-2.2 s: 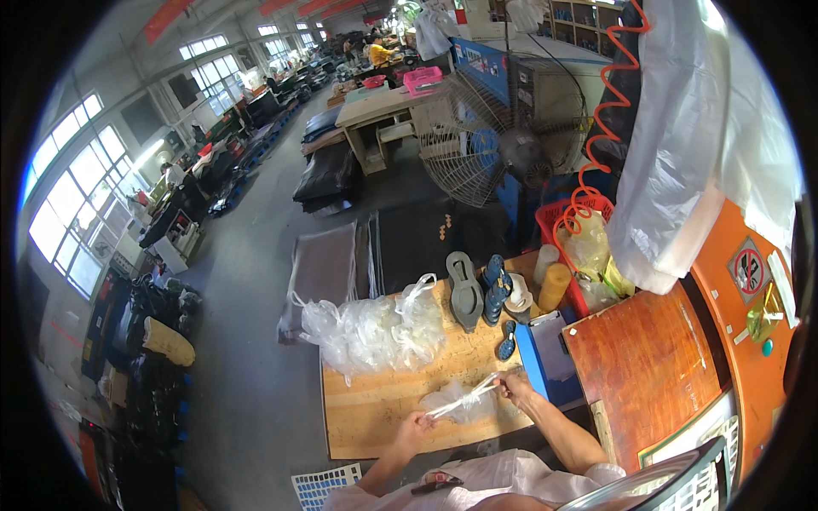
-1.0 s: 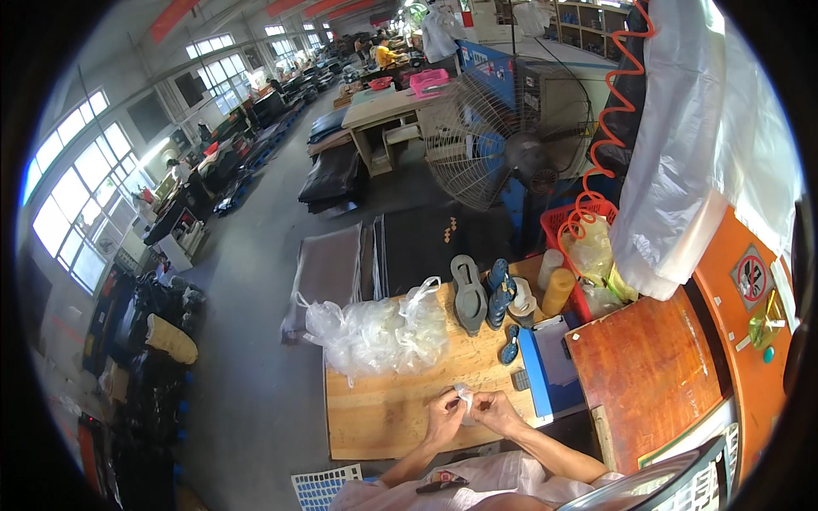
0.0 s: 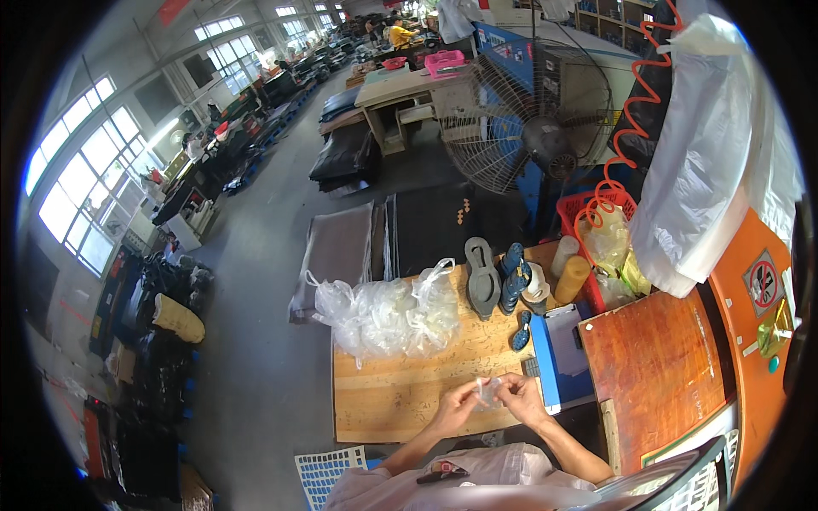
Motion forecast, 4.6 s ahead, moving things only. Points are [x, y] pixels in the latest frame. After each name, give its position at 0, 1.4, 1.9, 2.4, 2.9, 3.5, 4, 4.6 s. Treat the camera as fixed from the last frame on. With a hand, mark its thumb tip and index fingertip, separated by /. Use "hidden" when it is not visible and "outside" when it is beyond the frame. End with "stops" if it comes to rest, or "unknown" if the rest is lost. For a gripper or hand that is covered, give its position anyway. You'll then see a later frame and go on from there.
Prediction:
small translucent plastic bag: [488, 395] [482, 396] [520, 403] [480, 320] [441, 303] [438, 302] [438, 302] hidden
bunch of filled clear plastic bags: [389, 317] [407, 305] [400, 303] [584, 468] stops
left hand: [477, 395]/[484, 380] [455, 363]/[455, 329] [415, 338]/[433, 321] [449, 357]/[438, 334] [465, 333]/[463, 315] [478, 369]/[483, 357] [607, 470]/[621, 457] [667, 469]/[662, 462]
right hand: [492, 388]/[490, 388] [487, 411]/[488, 410] [521, 414]/[517, 413] [474, 331]/[474, 331] [497, 414]/[501, 412] [542, 458]/[541, 458] outside unknown

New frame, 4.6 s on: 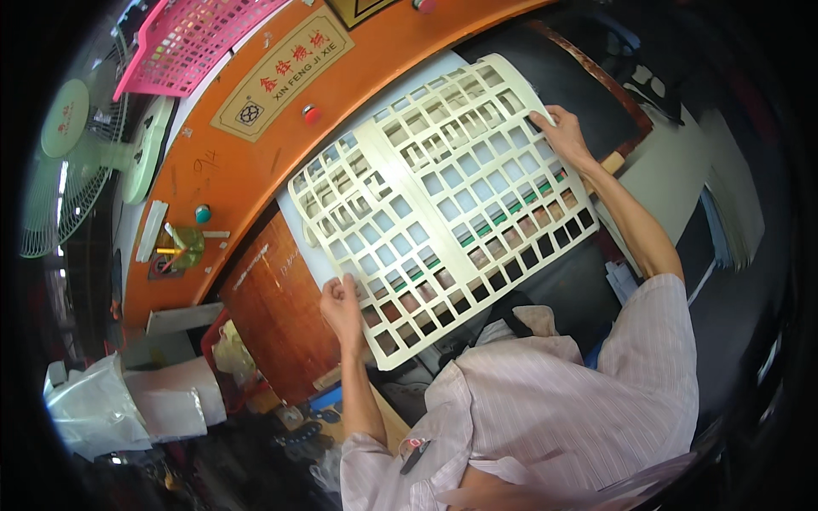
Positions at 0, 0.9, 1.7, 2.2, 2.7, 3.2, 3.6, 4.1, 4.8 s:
cream sheet with rectangular cutouts: [437, 211] [439, 225] [437, 210] [432, 218] [436, 222] [434, 216] [437, 208] [422, 226] [437, 228]
small dark metal cutting die: hidden hidden [524, 90] [524, 90] [524, 90] [517, 93] [512, 94] [514, 95] [418, 171]
left hand: [347, 278]/[347, 282] [346, 290]/[345, 279] [366, 324]/[377, 323] [352, 319]/[362, 323] [417, 303]/[399, 301] [408, 294]/[390, 294] [404, 270]/[387, 271] [395, 299]/[390, 301] [418, 299]/[410, 303]
right hand: [533, 114]/[539, 115] [576, 177]/[583, 205] [583, 174]/[581, 190] [560, 169]/[569, 183] [533, 107]/[545, 80] [509, 110]/[520, 89] [503, 109]/[515, 87] [517, 111]/[526, 87] [432, 180]/[410, 152]

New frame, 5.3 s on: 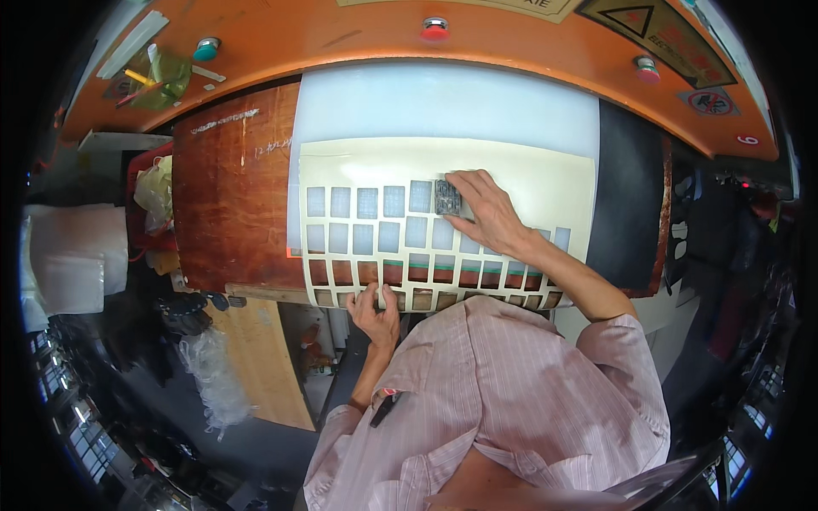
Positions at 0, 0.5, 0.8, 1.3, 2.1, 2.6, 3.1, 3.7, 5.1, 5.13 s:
cream sheet with rectangular cutouts: [441, 230] [441, 222] [446, 205] [458, 219] [451, 224] [447, 219] [444, 216] [439, 212] [447, 206] [451, 207]
small dark metal cutting die: [447, 197] [447, 188] [448, 168] [448, 168] hidden hidden [450, 196] [448, 173] hidden hidden
sliding wooden press table with white cutting board: [233, 192] [233, 192] [227, 224] [224, 247] [219, 256] [228, 265] [230, 210] [230, 186] stops
left hand: [384, 286]/[376, 283] [381, 273]/[374, 270] [377, 253]/[369, 249] [380, 238]/[372, 231] [377, 251]/[369, 243] [379, 245]/[372, 241] [379, 244]/[373, 240] [377, 255]/[371, 254] [372, 225]/[363, 219] [372, 223]/[364, 218]
right hand: [452, 218]/[449, 176] [459, 212]/[466, 168] [539, 229]/[549, 209] [624, 307]/[625, 305] [432, 198]/[438, 192] [456, 137]/[424, 148] [441, 215]/[465, 171] [440, 193]/[450, 153] [614, 292]/[609, 287] [603, 294]/[599, 290]

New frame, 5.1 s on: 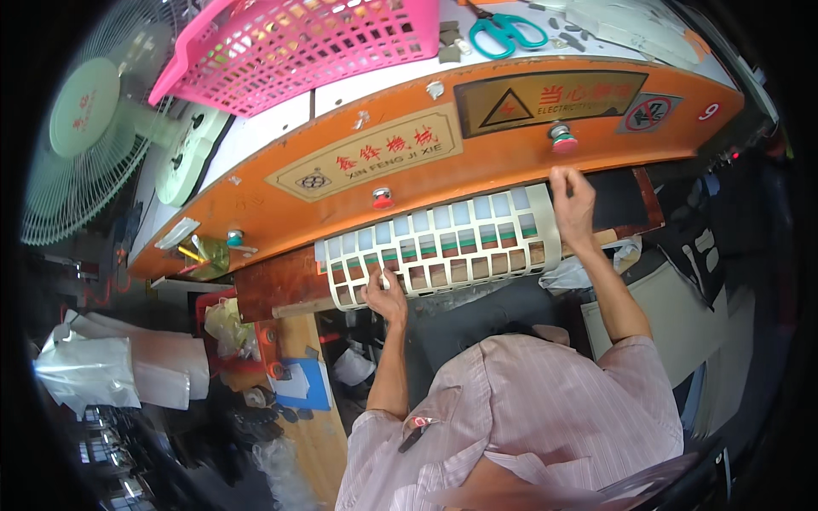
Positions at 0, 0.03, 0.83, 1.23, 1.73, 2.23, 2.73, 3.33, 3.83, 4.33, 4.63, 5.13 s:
cream sheet with rectangular cutouts: [437, 236] [439, 234] [432, 235] [438, 264] [446, 325] [442, 324] [446, 291] [451, 291] [446, 289] [441, 302] [442, 324] [440, 315]
small dark metal cutting die: hidden hidden hidden [419, 230] [453, 248] [446, 283] [449, 262] [449, 262] [449, 262] [439, 256] [454, 224] [458, 254]
sliding wooden press table with white cutting board: [277, 284] [277, 284] [274, 284] [279, 301] [282, 322] [282, 322] [279, 322] [273, 329] [278, 326] [277, 323] [280, 317] [280, 317]
left hand: [387, 271]/[381, 272] [386, 269]/[380, 270] [387, 258]/[383, 261] [398, 314]/[392, 312] [408, 374]/[403, 374] [404, 375]/[399, 374] [395, 337]/[387, 332] [389, 310]/[382, 308] [394, 313]/[387, 312] [401, 356]/[396, 357] [406, 375]/[400, 375] [401, 366]/[396, 366]
right hand: [551, 167]/[552, 174] [550, 179]/[552, 185] [452, 266]/[453, 256] [434, 251]/[438, 225] [449, 267]/[451, 246] [450, 305]/[443, 274] [547, 211]/[551, 209] [580, 274]/[583, 269] [570, 276]/[571, 276] [446, 291]/[443, 252] [460, 261]/[462, 240] [465, 287]/[458, 254]

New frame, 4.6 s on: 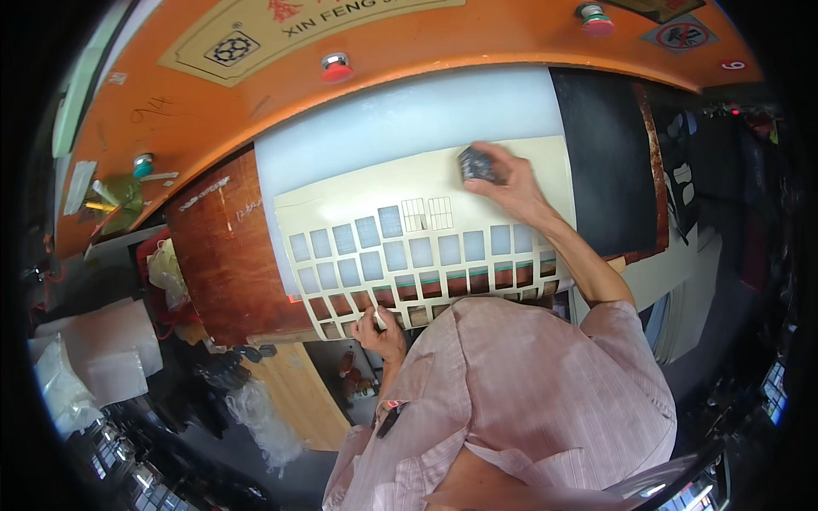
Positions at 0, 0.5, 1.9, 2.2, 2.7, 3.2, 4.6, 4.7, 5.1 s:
cream sheet with rectangular cutouts: [422, 243] [420, 232] [450, 220] [448, 223] [429, 250] [419, 253] [455, 287] [453, 275] [445, 275]
small dark metal cutting die: [477, 165] [473, 207] hidden [498, 186] [476, 261] [498, 247] hidden hidden [526, 236]
sliding wooden press table with white cutting board: [224, 255] [224, 255] [214, 265] [216, 266] [229, 268] [222, 262] [222, 262] [222, 262] [227, 288]
left hand: [379, 307]/[373, 307] [374, 296]/[367, 296] [361, 225]/[351, 219] [368, 246]/[357, 240] [369, 311]/[363, 308] [372, 311]/[368, 312] [367, 270]/[358, 262] [366, 269]/[356, 261] [369, 278]/[359, 269]
right hand: [464, 194]/[468, 156] [463, 222]/[460, 180] [520, 254]/[529, 243] [510, 232]/[534, 211] [459, 267]/[476, 237] [486, 260]/[493, 223] [588, 310]/[594, 303] [581, 297]/[587, 290] [575, 291]/[576, 281]

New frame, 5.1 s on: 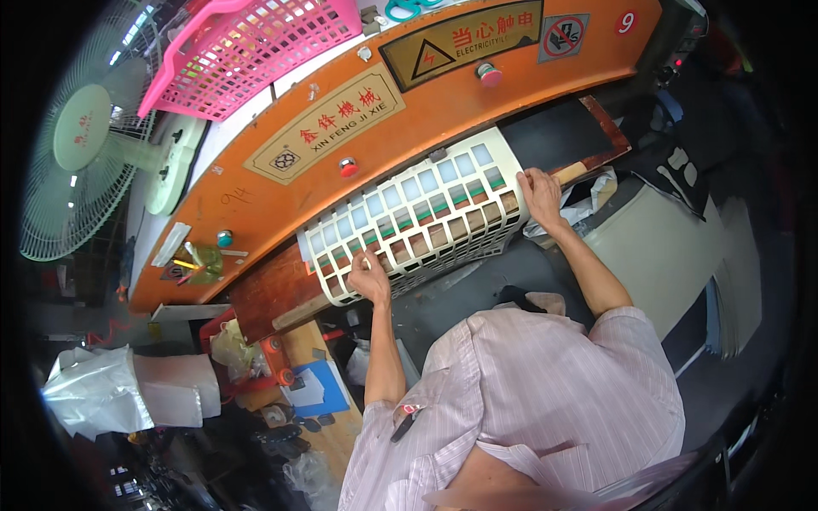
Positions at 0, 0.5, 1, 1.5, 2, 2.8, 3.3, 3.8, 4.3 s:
cream sheet with rectangular cutouts: [412, 215] [408, 225] [418, 253] [406, 228] [411, 213] [413, 210] [408, 221] [421, 268] [422, 278]
small dark metal cutting die: [438, 155] [434, 165] [457, 155] [451, 157] [441, 135] [441, 135] [441, 135] [448, 159] [456, 164]
sliding wooden press table with white cutting board: [271, 294] [275, 290] [276, 271] [271, 276] [270, 284] [272, 295] [273, 295] [277, 316] [277, 316]
left hand: [368, 250]/[365, 256] [380, 278]/[375, 281] [386, 299]/[383, 301] [378, 280]/[374, 284] [369, 258]/[365, 262] [361, 245]/[360, 252] [374, 273]/[373, 280] [388, 325]/[385, 328] [389, 328]/[387, 330]
right hand: [521, 175]/[525, 177] [435, 183]/[428, 154] [453, 169]/[446, 147] [449, 169]/[442, 144] [466, 80]/[471, 82] [512, 166]/[516, 172] [487, 173]/[494, 153] [472, 189]/[470, 174] [483, 208]/[472, 183]

